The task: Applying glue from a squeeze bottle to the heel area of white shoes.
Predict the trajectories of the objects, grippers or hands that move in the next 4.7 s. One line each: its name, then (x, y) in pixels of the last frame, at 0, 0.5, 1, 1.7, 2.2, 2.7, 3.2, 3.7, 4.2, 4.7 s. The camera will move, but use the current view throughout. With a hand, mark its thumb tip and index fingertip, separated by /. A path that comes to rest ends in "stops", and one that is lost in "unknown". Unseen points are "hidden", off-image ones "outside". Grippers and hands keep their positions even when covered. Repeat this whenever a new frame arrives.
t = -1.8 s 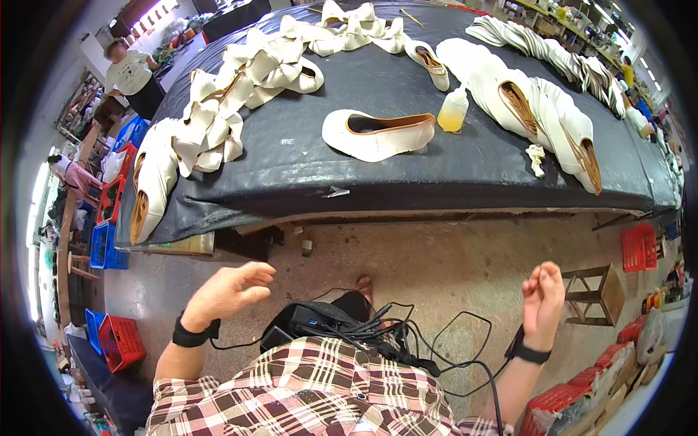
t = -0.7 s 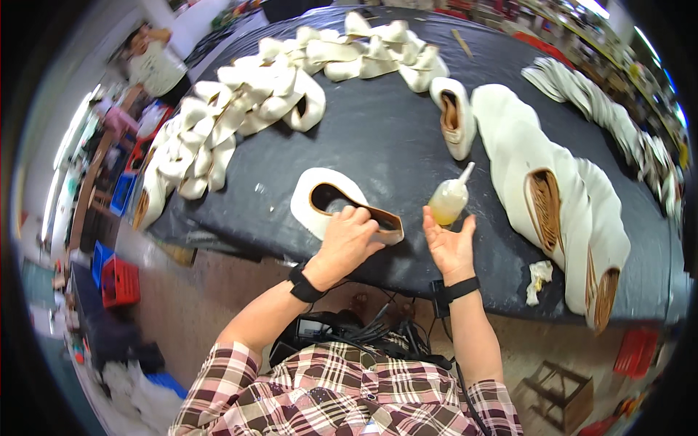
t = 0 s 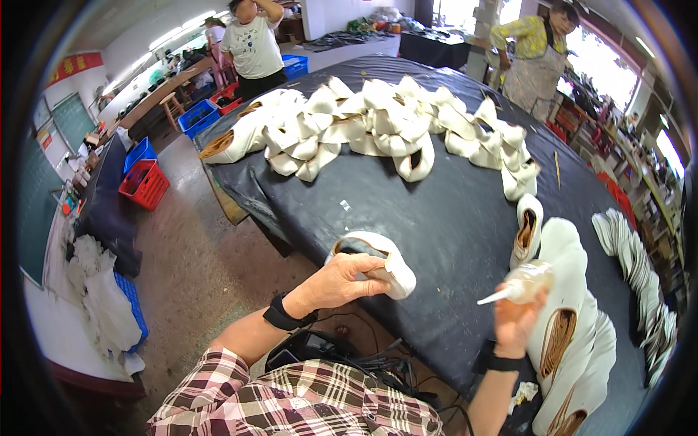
white shoe upper with tan lining: (376, 259) (384, 255) (387, 278) (367, 268) (373, 267) (387, 276) (388, 269) (377, 265) stops
squeeze bottle of yellow glue: (526, 282) (522, 290) (542, 286) (505, 285) (512, 268) (527, 313) (511, 330) (506, 314) (509, 317) (508, 320)
left hand: (385, 288)/(389, 268) (370, 267)/(384, 250) (380, 282)/(398, 265) (379, 289)/(386, 282) (381, 291)/(393, 281) (394, 291)/(401, 283) (404, 294)/(414, 291) (392, 289)/(403, 284) stops
right hand: (545, 290)/(533, 272) (543, 315)/(541, 269) (569, 313)/(561, 264) (523, 297)/(511, 269) (532, 280)/(518, 252) (537, 339)/(521, 299) (517, 347)/(510, 319) (516, 326)/(508, 300) (520, 328)/(507, 304) (518, 332)/(505, 307)

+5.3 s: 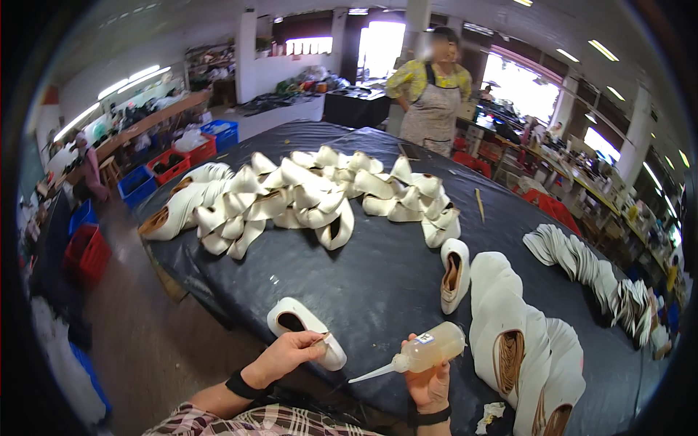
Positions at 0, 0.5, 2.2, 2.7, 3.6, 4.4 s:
white shoe upper with tan lining: (308, 327) (266, 345) (349, 354) (238, 348) (175, 370) (234, 363)
squeeze bottle of yellow glue: (433, 348) (393, 329) (491, 353) (353, 310) (222, 297) (354, 345)
left hand: (323, 350)/(330, 342) (290, 360)/(296, 349) (353, 375)/(368, 363) (263, 363)/(267, 345) (190, 356)/(188, 348) (237, 375)/(241, 356)
right hand: (446, 359)/(428, 335) (405, 332)/(378, 320) (505, 360)/(501, 332) (374, 315)/(341, 303) (233, 283)/(216, 299) (353, 360)/(360, 321)

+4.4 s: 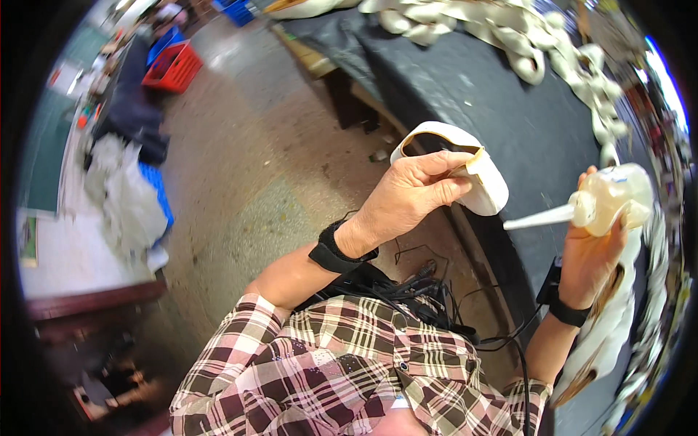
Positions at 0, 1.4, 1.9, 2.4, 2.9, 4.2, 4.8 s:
white shoe upper with tan lining: (464, 166) (533, 189) (528, 138) (516, 147) (508, 136) stops
squeeze bottle of yellow glue: (611, 199) (635, 233) (634, 274) (565, 382) (559, 393) (591, 380) (582, 367)
left hand: (465, 186)/(474, 158) (567, 201)/(571, 193) (543, 207)/(555, 207) (528, 191)/(553, 189) (567, 329)/(575, 327) (598, 328)/(596, 328) (578, 336)/(581, 331)
right hand: (623, 219)/(611, 175) (641, 240)/(643, 225) (643, 293)/(643, 270) (566, 388)/(568, 374) (560, 398)/(562, 387) (593, 384)/(597, 376) (584, 371)/(587, 363)

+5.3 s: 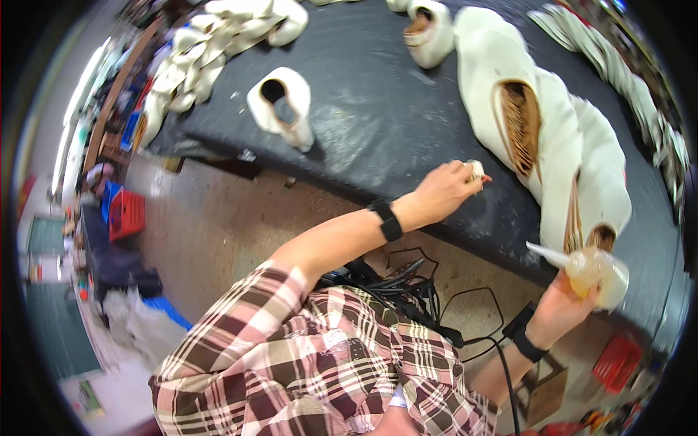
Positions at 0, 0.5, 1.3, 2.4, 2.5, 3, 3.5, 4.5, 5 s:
white shoe upper with tan lining: (281, 106) (281, 106) (299, 81) (315, 100) (314, 102) (311, 108) stops
squeeze bottle of yellow glue: (594, 275) (565, 227) (462, 24) (399, 14) (400, 16) (406, 23) (414, 32) (412, 37) (418, 37)
left hand: (472, 193)/(485, 186) (374, 171)/(388, 144) (266, 78)/(278, 71) (279, 81)/(297, 76) (279, 82)/(296, 76) (275, 88)/(293, 83) (278, 86)/(297, 83) (277, 92)/(296, 87) (280, 90)/(300, 89)
right hand: (597, 291)/(602, 265) (566, 239)/(566, 208) (432, 29)/(466, 22) (393, 19)/(403, 9) (399, 22)/(406, 11) (402, 30)/(409, 19) (410, 37)/(418, 28) (406, 41)/(419, 32) (413, 40)/(423, 33)

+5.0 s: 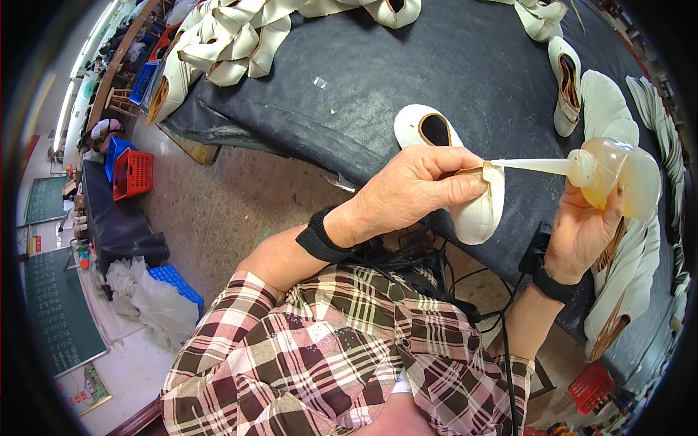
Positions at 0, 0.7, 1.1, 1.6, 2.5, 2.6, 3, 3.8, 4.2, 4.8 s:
white shoe upper with tan lining: (462, 174) (462, 172) (463, 171) (462, 172) (471, 162) (472, 150) (417, 159) outside outside outside
squeeze bottle of yellow glue: (615, 177) (610, 175) (606, 175) (612, 182) (615, 184) (615, 182) (593, 190) (523, 161) (521, 174) (544, 223)
right hand: (617, 191)/(614, 164) (613, 189)/(611, 162) (608, 189)/(607, 162) (615, 198)/(613, 173) (616, 200)/(615, 173) (618, 201)/(612, 167) (605, 207)/(585, 171) (536, 165)/(508, 151) (531, 178)/(509, 162) (555, 237)/(531, 204)

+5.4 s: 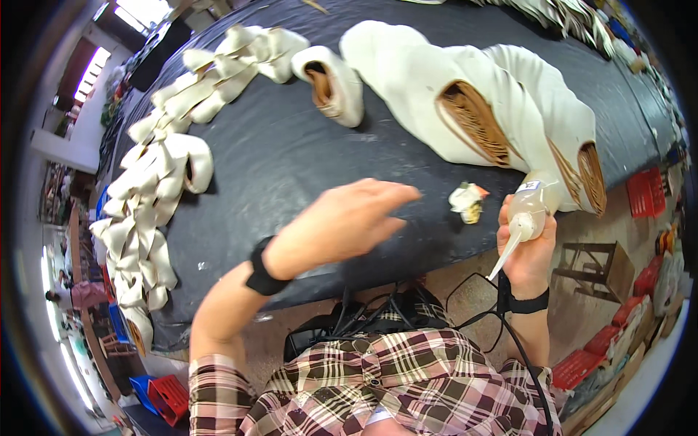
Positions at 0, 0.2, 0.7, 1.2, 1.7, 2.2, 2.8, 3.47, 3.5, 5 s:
squeeze bottle of yellow glue: (533, 205) (567, 216) (571, 224) (560, 204) (548, 192) (500, 158) (340, 176) (309, 226) (316, 222) (354, 100)
white shoe upper with tan lining: hidden hidden (429, 101) (420, 101) (424, 132) (279, 181) (237, 231) (205, 247) (203, 248) (216, 252)
white shoe upper with tan lining: hidden hidden hidden hidden hidden (382, 126) (345, 149) (355, 162) stops
left hand: (382, 219)/(397, 190) (463, 185)/(479, 162) (463, 190)/(466, 182) (422, 171)/(428, 171) (407, 159)/(399, 161) (287, 216)/(290, 200) (221, 228)/(228, 216) (204, 250)/(205, 217) (202, 251)/(203, 218) (219, 269)/(220, 229)
right hand: (543, 212)/(519, 195) (577, 223)/(559, 203) (581, 230)/(562, 212) (574, 209)/(549, 192) (564, 201)/(532, 181) (514, 177)/(485, 135) (362, 173)/(329, 163) (322, 213)/(293, 230) (327, 209)/(299, 221) (351, 115)/(353, 82)

